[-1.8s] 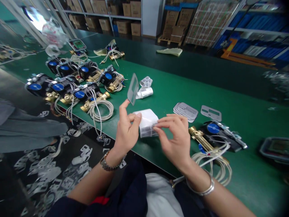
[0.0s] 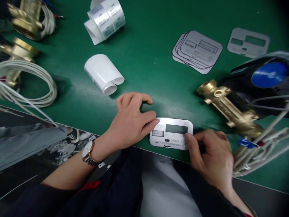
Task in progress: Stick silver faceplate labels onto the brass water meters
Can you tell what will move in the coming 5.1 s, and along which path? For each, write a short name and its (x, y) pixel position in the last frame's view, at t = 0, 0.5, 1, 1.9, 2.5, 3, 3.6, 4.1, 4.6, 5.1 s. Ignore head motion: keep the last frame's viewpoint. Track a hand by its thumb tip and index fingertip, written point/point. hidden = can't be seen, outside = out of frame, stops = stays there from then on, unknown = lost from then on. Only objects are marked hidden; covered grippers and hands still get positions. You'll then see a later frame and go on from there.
silver faceplate label: (171, 133) (171, 132) (171, 132) (171, 132) (171, 132) (171, 132) (160, 144) (191, 145) (190, 149) (193, 150)
left hand: (157, 121)/(150, 121) (156, 120)/(150, 121) (157, 121)/(150, 119) (156, 120)/(150, 119) (158, 123)/(148, 119) (158, 152)/(163, 134) (155, 150)/(152, 141) (153, 157)/(150, 142) (162, 157)/(165, 171) (190, 185)/(174, 167)
right hand: (187, 136)/(192, 146) (186, 134)/(193, 145) (186, 134)/(193, 145) (186, 134)/(193, 145) (186, 133)/(192, 145) (185, 133)/(192, 145) (172, 174)/(175, 186) (218, 158)/(222, 165) (212, 153)/(212, 156) (213, 157)/(217, 161)

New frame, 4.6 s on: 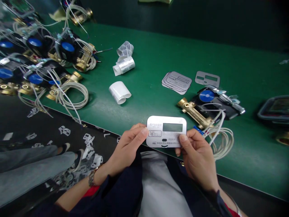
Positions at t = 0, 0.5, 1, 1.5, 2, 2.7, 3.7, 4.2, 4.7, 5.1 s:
silver faceplate label: (166, 132) (168, 132) (166, 131) (168, 130) (167, 129) outside (243, 113) (202, 116) (196, 114) (194, 115)
brass water meter with black housing and cable: (209, 106) (209, 106) (209, 106) (209, 106) (209, 106) (201, 106) (180, 118) (180, 120) (183, 123) (183, 123)
left hand: (149, 129)/(152, 144) (162, 143)/(156, 141) (161, 142)/(153, 128) (154, 135)/(150, 133) (156, 136)/(146, 139) (207, 106)/(227, 84) (171, 127)/(177, 117) (175, 121)/(174, 116) (179, 110)/(171, 115) (174, 112)/(170, 117)
right hand: (180, 136)/(183, 141) (180, 137)/(185, 143) (177, 136)/(182, 142) (178, 136)/(184, 141) (179, 135)/(184, 140) outside (256, 126)/(241, 129) (231, 124)/(224, 139) (217, 119)/(218, 135) (213, 123)/(216, 136)

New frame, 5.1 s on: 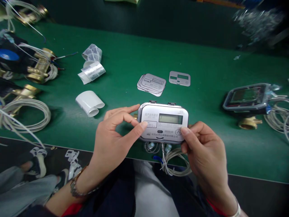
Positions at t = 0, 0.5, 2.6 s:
left hand: (144, 123)/(140, 129) (143, 123)/(139, 129) (155, 138)/(145, 108)

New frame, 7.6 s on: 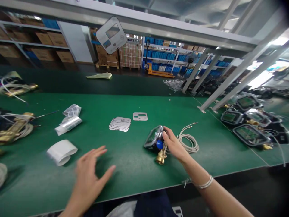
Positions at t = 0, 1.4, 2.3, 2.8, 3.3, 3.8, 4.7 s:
brass water meter with black housing and cable: (157, 142) (138, 156) (124, 149) stops
curled strip of barcode stickers: (69, 122) (69, 122) (69, 122) (69, 122) (75, 126) (76, 120) (71, 123)
left hand: (120, 171)/(112, 153) (126, 201)/(113, 150) (102, 175)/(104, 141) (77, 134)/(75, 129) (67, 123)/(63, 129) (67, 118)/(69, 123) (67, 118)/(72, 125)
right hand: (164, 130)/(163, 127) (142, 138)/(128, 143) (131, 143)/(137, 131) (126, 141)/(138, 129) (134, 146)/(131, 131) (79, 120)/(86, 122) (66, 122)/(67, 124)

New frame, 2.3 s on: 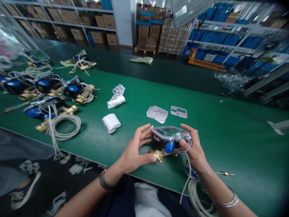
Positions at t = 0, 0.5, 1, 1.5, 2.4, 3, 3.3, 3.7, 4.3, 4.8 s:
brass water meter with black housing and cable: (170, 142) (165, 139) (162, 139) (162, 139) (162, 139) (162, 139) (172, 143) (160, 145) (152, 144) (153, 145)
small white barcode sticker: hidden hidden hidden hidden hidden (187, 115) (197, 135) (201, 146) (161, 141) (159, 141)
left hand: (155, 161)/(150, 126) (128, 112)/(125, 106) (114, 98)/(110, 103) (117, 94)/(117, 99) (116, 94)/(118, 101) (145, 110)/(142, 107) (180, 142)/(178, 127) (161, 147)/(165, 131) (149, 146)/(150, 129) (151, 147)/(150, 130)
right hand: (177, 138)/(181, 126) (169, 133)/(179, 124) (175, 140)/(170, 123) (125, 98)/(129, 102) (116, 98)/(117, 100) (188, 114)/(190, 117) (199, 133)/(200, 135) (201, 143)/(201, 145) (164, 135)/(167, 140) (162, 136)/(167, 141)

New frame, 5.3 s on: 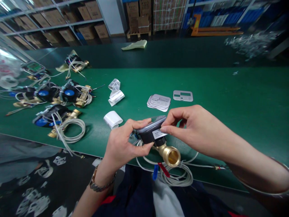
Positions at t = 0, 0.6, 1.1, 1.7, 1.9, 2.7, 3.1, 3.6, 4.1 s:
brass water meter with black housing and cable: (155, 137) (155, 138) (155, 137) (155, 137) (156, 137) (155, 137) (156, 136) (169, 126) (170, 128)
left hand: (152, 140)/(147, 123) (152, 141)/(148, 126) (152, 140)/(147, 124) (151, 140)/(148, 124) (151, 140)/(148, 123) (151, 140)/(147, 125) (151, 138)/(149, 123) (174, 131)/(167, 117) (157, 104)/(160, 95)
right hand: (162, 128)/(167, 133) (166, 127)/(168, 131) (164, 128)/(166, 132) (164, 128)/(165, 131) (164, 128)/(166, 132) (166, 128)/(166, 132) (158, 130)/(171, 125) (167, 133)/(170, 109) (182, 122)/(180, 113)

